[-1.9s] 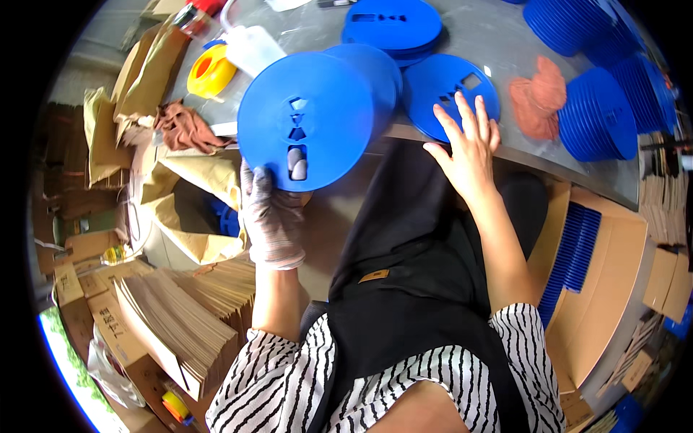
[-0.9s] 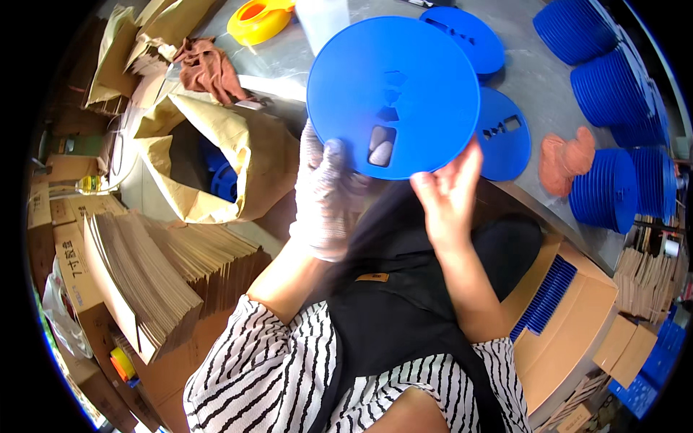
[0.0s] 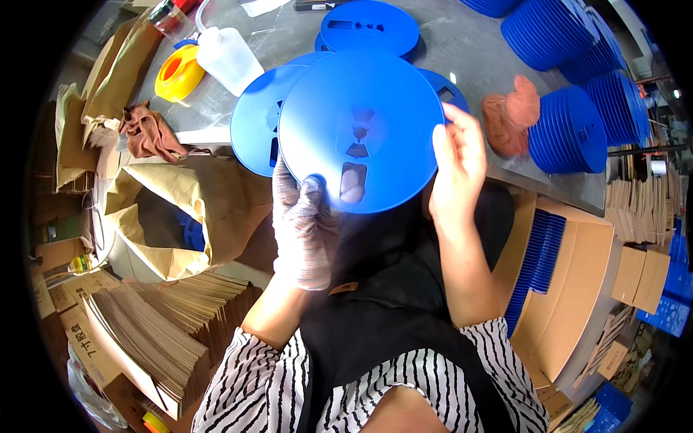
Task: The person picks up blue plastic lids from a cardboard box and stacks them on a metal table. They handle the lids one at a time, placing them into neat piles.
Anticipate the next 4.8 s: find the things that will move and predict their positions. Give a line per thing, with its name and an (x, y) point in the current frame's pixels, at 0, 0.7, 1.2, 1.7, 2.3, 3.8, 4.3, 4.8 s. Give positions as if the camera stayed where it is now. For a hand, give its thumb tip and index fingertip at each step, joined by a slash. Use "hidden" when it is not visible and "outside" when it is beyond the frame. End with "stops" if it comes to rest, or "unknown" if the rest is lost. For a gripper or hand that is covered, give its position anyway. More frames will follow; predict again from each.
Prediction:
blue plastic lid: (362, 131) (265, 135) (267, 142) (306, 121) (306, 121) (306, 121) hidden hidden
blue plastic lid: (446, 95) (446, 95) (446, 95) (447, 143) (482, 203) (437, 141) (273, 125) (295, 114)
tall stack of blue plastic lids: (260, 119) (260, 119) (260, 119) (260, 119) (260, 119) hidden hidden (324, 100)
left hand: (315, 177)/(302, 139) (203, 179)/(200, 152) (212, 172)/(209, 157) (231, 168)/(214, 154) (421, 191)/(428, 145) (378, 177)/(366, 133) (227, 190)/(207, 160) (242, 138)/(237, 126)
right hand: (437, 126)/(442, 109) (354, 161)/(372, 96) (386, 158)/(404, 128) (458, 181)/(452, 161) (534, 178)/(543, 139) (513, 143)/(494, 114) (353, 109)/(357, 67) (376, 84)/(370, 72)

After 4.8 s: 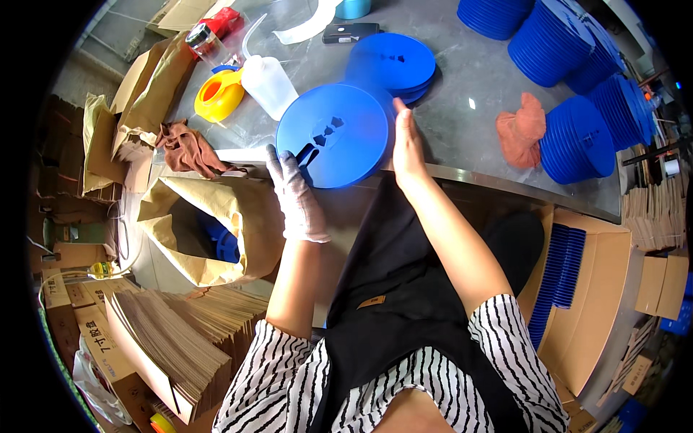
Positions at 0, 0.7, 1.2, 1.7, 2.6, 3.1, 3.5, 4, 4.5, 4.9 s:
short stack of blue plastic lids: (392, 66) (392, 66) (390, 64) (390, 63) (411, 69) (338, 105) (318, 127) (345, 110) (373, 90) (373, 90)
tall stack of blue plastic lids: (357, 124) (329, 140) (329, 140) (329, 140) (329, 140) (329, 140) (329, 140) (347, 123) (387, 113) (387, 113)
left hand: (285, 154)/(278, 145) (255, 140)/(260, 130) (281, 144)/(275, 131) (280, 143)/(275, 131) (282, 141)/(277, 130) (268, 135)/(273, 125) (246, 134)/(270, 115) (270, 113)/(292, 104) (280, 92)/(301, 85) (282, 115)/(274, 110)
right hand: (402, 109)/(395, 99) (375, 81)/(382, 55) (379, 94)/(360, 66) (374, 91)/(364, 64) (403, 101)/(381, 77) (333, 150)/(293, 131) (362, 138)/(366, 94) (417, 95)/(395, 80) (438, 102)/(438, 88) (570, 321)/(569, 312)

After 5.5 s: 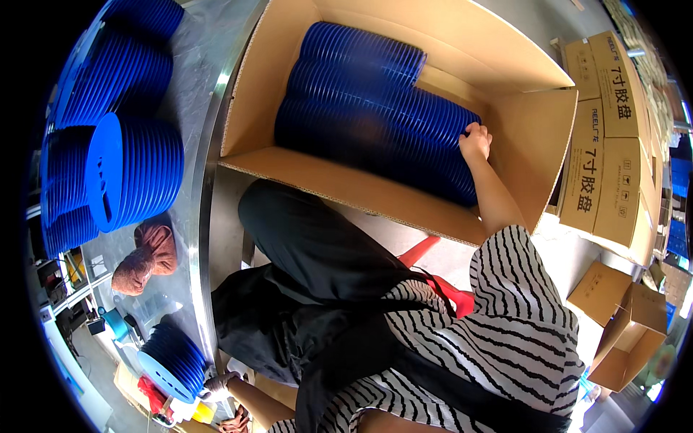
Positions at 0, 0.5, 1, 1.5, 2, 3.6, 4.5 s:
blue plastic lid: hidden hidden (474, 125) (343, 79) (200, 279) (173, 396) (168, 399)
blue plastic lid: hidden hidden hidden hidden hidden (182, 271) (179, 295)
left hand: (193, 384)/(195, 384) (195, 386)/(196, 388) (206, 412)/(208, 409) (216, 347)/(178, 324) (192, 343)/(189, 309) (198, 429)/(190, 421) (195, 430)/(183, 424)
right hand: (463, 137)/(467, 130) (461, 133)/(465, 127) (479, 124)/(483, 122) (423, 118)/(407, 99) (221, 281)/(212, 274) (180, 301)/(173, 287) (182, 316)/(173, 303)

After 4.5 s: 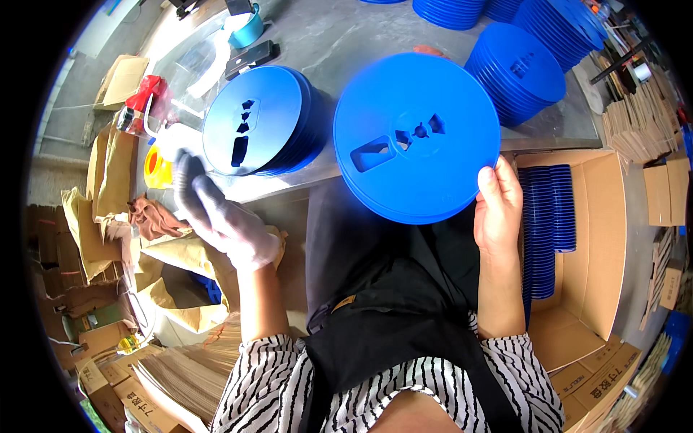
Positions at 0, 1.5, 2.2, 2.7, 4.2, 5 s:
blue plastic lid: (417, 134) (201, 138) (247, 121) stops
blue plastic lid: hidden (401, 174) (406, 164) (409, 158) (402, 162) (321, 112)
blue plastic lid: hidden (408, 260) (410, 254) (410, 250) (408, 245) (448, 115)
left hand: (207, 181)/(194, 152) (161, 184)/(169, 170) (194, 172)/(183, 164) (291, 198)/(267, 161) (343, 167)/(337, 155) (254, 175)/(257, 150)
right hand: (485, 169)/(473, 150) (461, 178)/(457, 148) unknown

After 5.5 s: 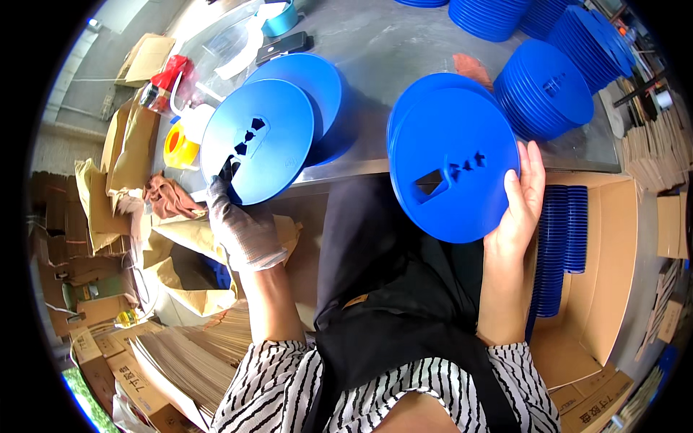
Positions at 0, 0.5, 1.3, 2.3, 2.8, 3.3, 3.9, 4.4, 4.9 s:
blue plastic lid: (258, 142) (278, 104) (278, 105) (278, 105) (278, 105) (278, 105) (278, 105) hidden hidden
blue plastic lid: (455, 165) (447, 151) (446, 150) (460, 151) (461, 154) (407, 142) (260, 117) (284, 103) (284, 103)
blue plastic lid: (433, 84) hidden hidden hidden hidden (509, 149) (462, 147) (464, 144) (461, 141)
left hand: (213, 180)/(223, 162) (234, 149)/(225, 140) (386, 187)/(379, 169) (369, 172)/(377, 152) (394, 181)/(393, 169) (326, 171)/(340, 152) (203, 154)/(211, 143) (303, 193)/(297, 176) (420, 198)/(396, 163)
right hand: (511, 169)/(528, 144) (514, 152)/(531, 127) (511, 158)/(523, 135) (522, 164)/(539, 145) (523, 167)/(542, 149) (560, 175)/(559, 152) (530, 162)/(541, 141) (531, 164)/(547, 143) (516, 174)/(543, 155)

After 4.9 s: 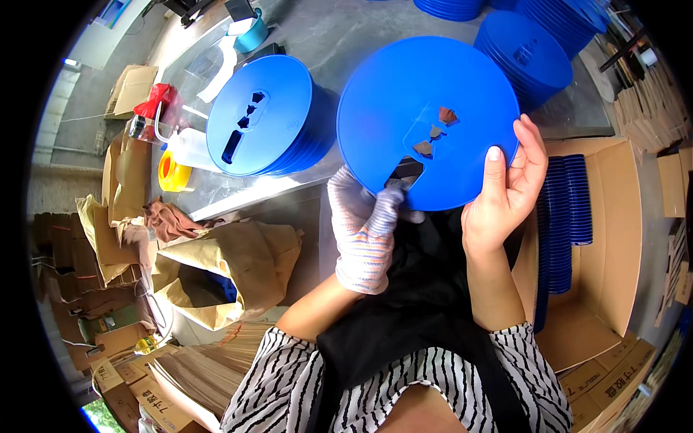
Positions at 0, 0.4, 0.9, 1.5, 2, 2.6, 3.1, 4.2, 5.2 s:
blue plastic lid: (429, 123) (437, 121) (438, 128) (440, 131) (436, 139) (242, 115) (268, 110) (247, 116) (468, 228)
tall stack of blue plastic lids: (281, 123) (281, 123) (281, 123) (281, 123) (281, 123) (281, 124) (280, 124) (269, 126) (456, 232)
left hand: (396, 186)/(368, 156) (403, 181)/(372, 144) (369, 170)/(381, 148) (402, 181)/(376, 136) (379, 179)/(374, 143) (203, 169)/(183, 147) (193, 170)/(219, 138) (176, 149)/(197, 120) (397, 211)/(419, 188)
right hand: (493, 148)/(518, 124) (496, 151)/(525, 127) (502, 155)/(524, 124) (523, 162)/(527, 122) (559, 175)/(538, 124) (334, 54)/(328, 28) (352, 60)/(335, 55) (313, 62)/(290, 72) (533, 243)/(514, 208)

